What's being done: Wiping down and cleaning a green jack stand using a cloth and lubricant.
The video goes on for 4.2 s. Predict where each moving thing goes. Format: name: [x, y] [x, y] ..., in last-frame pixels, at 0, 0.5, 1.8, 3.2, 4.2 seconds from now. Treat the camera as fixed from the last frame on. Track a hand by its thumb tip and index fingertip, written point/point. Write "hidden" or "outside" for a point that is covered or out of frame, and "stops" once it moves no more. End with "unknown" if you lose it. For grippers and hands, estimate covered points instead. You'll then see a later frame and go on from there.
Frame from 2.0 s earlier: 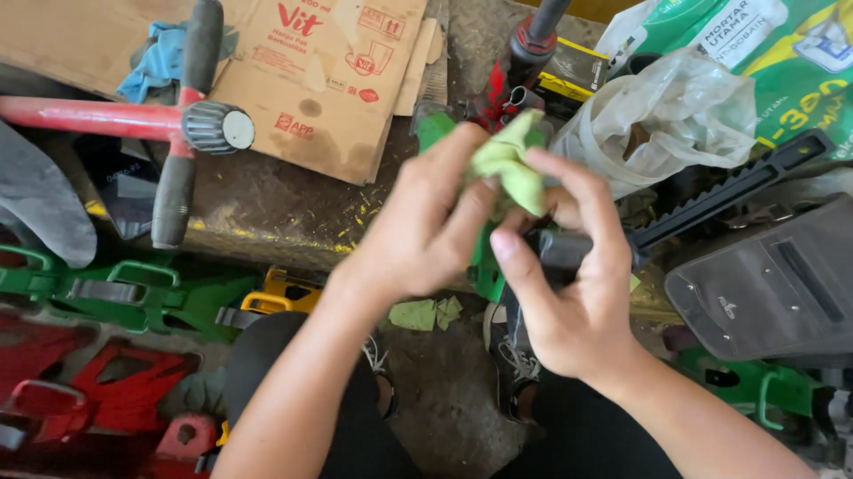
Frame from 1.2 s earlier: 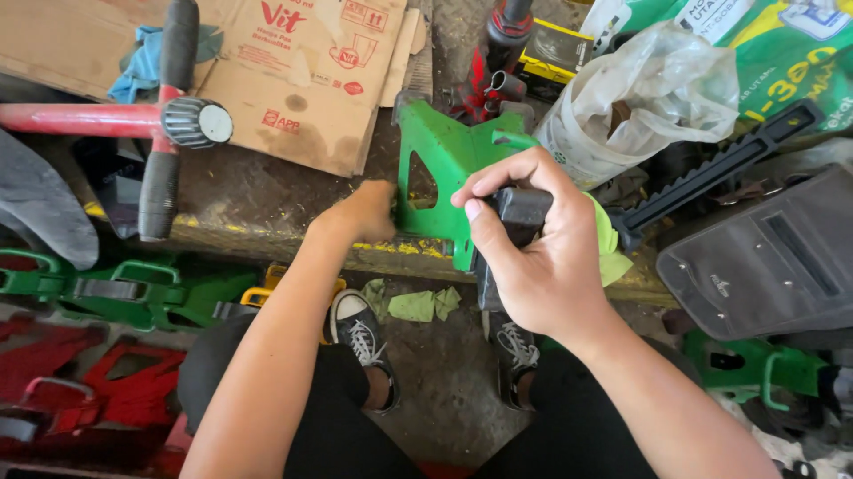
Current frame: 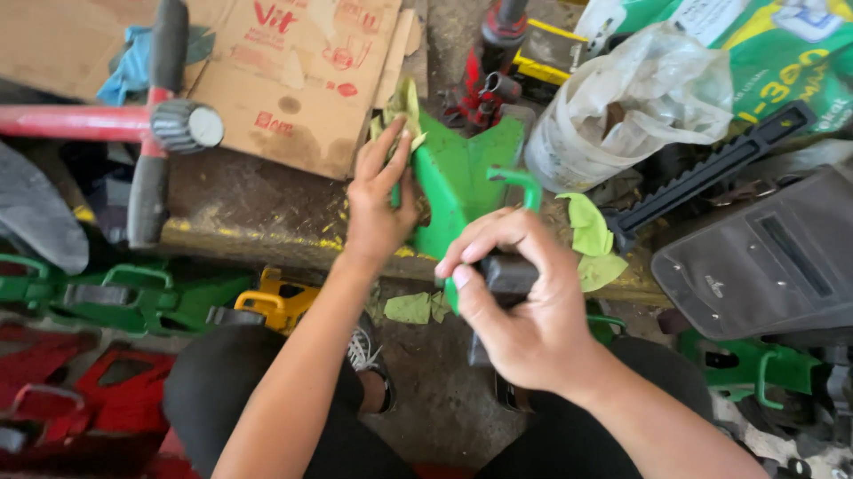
green jack stand: [467, 200] [486, 212] [450, 194] [452, 239] [455, 234]
stained light green wiping cloth: [400, 117] [471, 141] [540, 185] [459, 238] [528, 126]
left hand: [402, 166]/[406, 127] [440, 152]/[460, 136] [477, 201]/[516, 178] [510, 424]/[508, 349] [502, 424]/[502, 351]
right hand: [459, 270]/[475, 257] [454, 295]/[470, 284] [457, 270]/[518, 144] [475, 260]/[450, 231] [552, 109]/[525, 118]

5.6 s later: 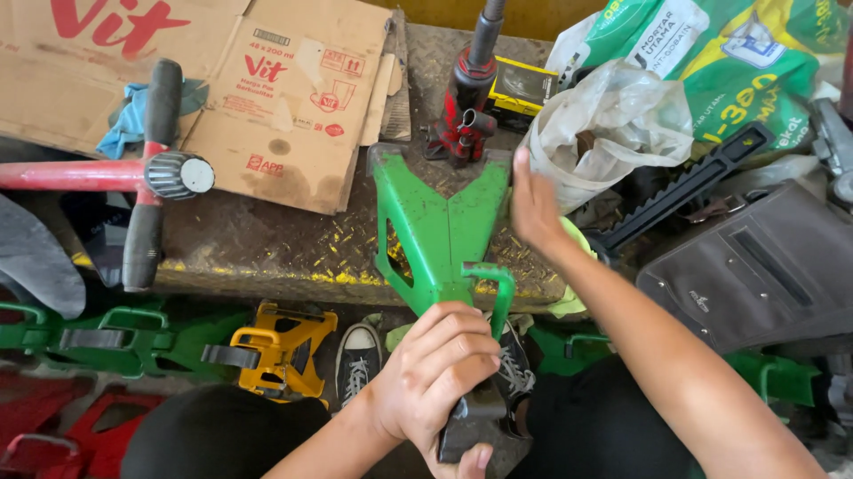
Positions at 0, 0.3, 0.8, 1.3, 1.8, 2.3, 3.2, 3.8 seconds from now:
green jack stand: [446, 266] [453, 254] [453, 250] [448, 250] [449, 252] [444, 256] [443, 260] [440, 262]
stained light green wiping cloth: hidden hidden [503, 217] [511, 213] [520, 208] [532, 202] [487, 182] [507, 147]
left hand: [494, 438]/[492, 363] [498, 435]/[498, 355] [501, 417]/[496, 334] [501, 410]/[493, 327] [503, 414]/[492, 331] [500, 426]/[497, 340] [496, 426]/[496, 343] [497, 431]/[497, 349]
right hand: [516, 158]/[512, 191] [524, 177]/[474, 191] [514, 192]/[498, 194] [502, 252]/[487, 235] [496, 260]/[480, 243] [535, 222]/[529, 196] [499, 194]/[477, 189] [504, 146]/[502, 138]

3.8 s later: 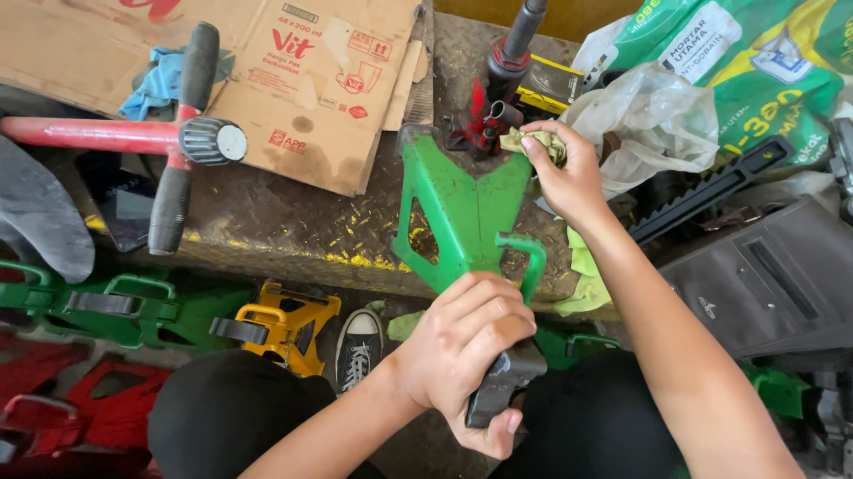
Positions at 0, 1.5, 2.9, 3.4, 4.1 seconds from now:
green jack stand: [473, 242] [479, 237] [451, 234] [447, 238] [446, 222]
stained light green wiping cloth: [530, 142] [550, 186] [443, 118] [402, 126] [431, 88]
left hand: [520, 409]/[526, 329] [523, 404]/[528, 323] [517, 409]/[520, 329] [517, 409]/[521, 327] [484, 384]/[501, 307]
right hand: [528, 141]/[526, 133] [536, 187]/[544, 176] [427, 128]/[414, 129] [394, 122]/[391, 109] [433, 95]/[416, 99]

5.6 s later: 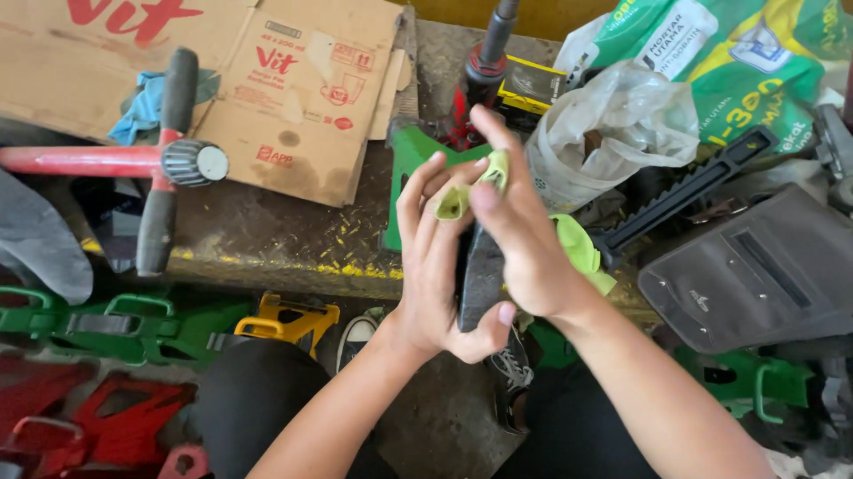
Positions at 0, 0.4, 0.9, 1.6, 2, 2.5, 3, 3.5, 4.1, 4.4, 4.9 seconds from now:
green jack stand: [469, 233] [450, 229] [443, 239] [455, 249] [450, 240] [447, 236] [449, 233] [452, 231] [453, 214] [456, 204] [456, 221]
stained light green wiping cloth: [473, 186] [391, 150] [386, 130] [466, 172] [375, 163] [381, 242] [413, 246] [423, 211] [436, 144] [456, 141] [475, 159]
left hand: [518, 304]/[490, 196] [379, 164]/[392, 141] [377, 176]/[389, 123] [442, 227]/[465, 200] [386, 180]/[385, 168] [395, 258]/[392, 238] [464, 291]/[416, 228] [436, 302]/[434, 201] [428, 154]/[433, 139] [453, 136]/[470, 139] [489, 209]/[486, 152]
right hand: [485, 188]/[477, 112] [476, 212]/[491, 113] [468, 251]/[426, 189] [467, 270]/[420, 227] [471, 246]/[425, 213] [479, 202]/[432, 209] [483, 211]/[436, 218] [482, 218]/[449, 184] [474, 219]/[479, 162] [475, 212]/[478, 156] [513, 188]/[502, 119]

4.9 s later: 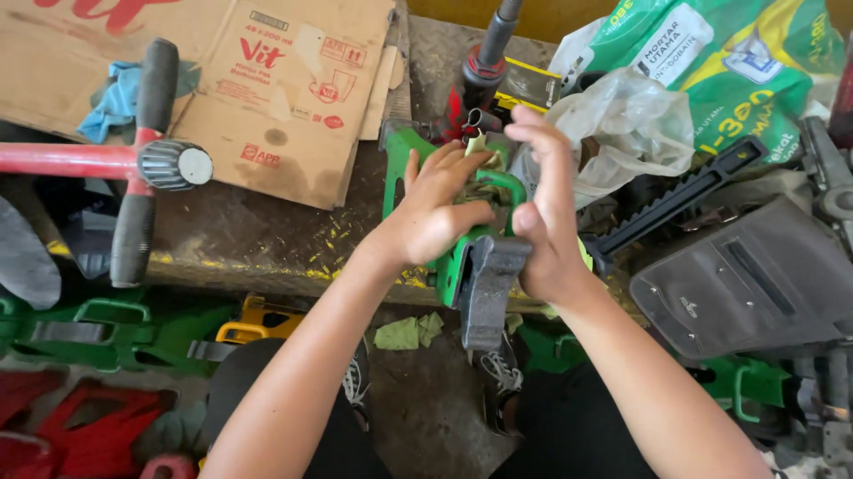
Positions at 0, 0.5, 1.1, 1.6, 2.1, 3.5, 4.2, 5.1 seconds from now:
green jack stand: [464, 239] [464, 235] [466, 254] [477, 185] [500, 181] [496, 182] [505, 193] [483, 244]
stained light green wiping cloth: [480, 166] [474, 162] [465, 168] [491, 130] [497, 130] [502, 242] [476, 137] [514, 116]
left hand: [495, 220]/[491, 158] [493, 191]/[453, 91] [485, 231]/[482, 122] [512, 296]/[518, 219] [517, 301]/[526, 218] [514, 296]/[519, 221] [519, 315]/[523, 239] [499, 415]/[516, 359]
right hand: [529, 210]/[514, 129] [495, 184]/[483, 144] [466, 204]/[469, 194] [502, 162]/[494, 145] [512, 149]/[511, 140] [519, 240]/[510, 229] [503, 173]/[483, 146] [543, 128]/[540, 125]

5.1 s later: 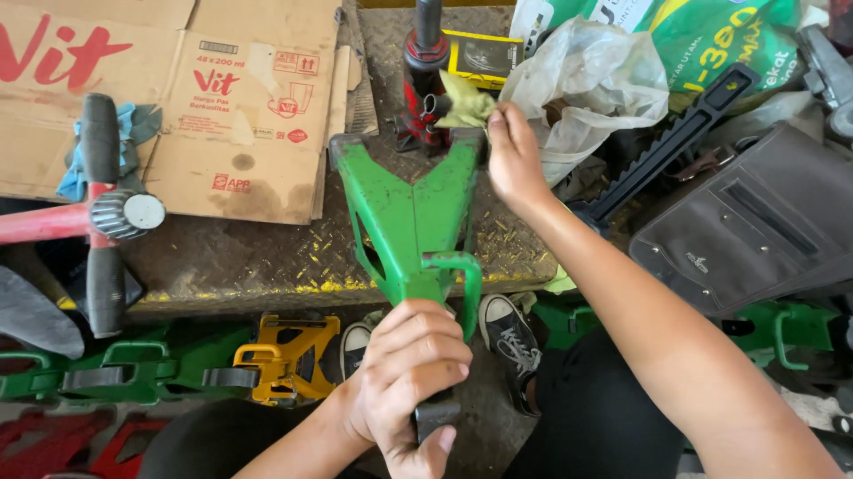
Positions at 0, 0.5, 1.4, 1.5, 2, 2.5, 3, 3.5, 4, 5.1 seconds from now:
green jack stand: [416, 253] [416, 250] [410, 248] [408, 248] [407, 244] [404, 238] [414, 232] [405, 226] [394, 207] [366, 206]
stained light green wiping cloth: [467, 104] [446, 138] [439, 144] [437, 148] [440, 140] [482, 118] [492, 168] [500, 209] [490, 248] [328, 242]
left hand: [454, 426]/[458, 368] [448, 424]/[458, 364] [447, 418]/[458, 357] [448, 418]/[458, 358] [449, 415]/[456, 355] [446, 401]/[452, 334] [452, 383]/[457, 311] [444, 355]/[447, 275] [432, 315]/[438, 237] [432, 278]/[430, 197]
right hand: [496, 111]/[496, 108] [475, 117]/[462, 141] [478, 156]/[446, 131] [475, 160]/[447, 141] [483, 154]/[451, 143] [487, 155]/[495, 140] [460, 238]/[460, 207] [471, 267]/[482, 226] [467, 287]/[475, 269] [348, 278]/[359, 267]

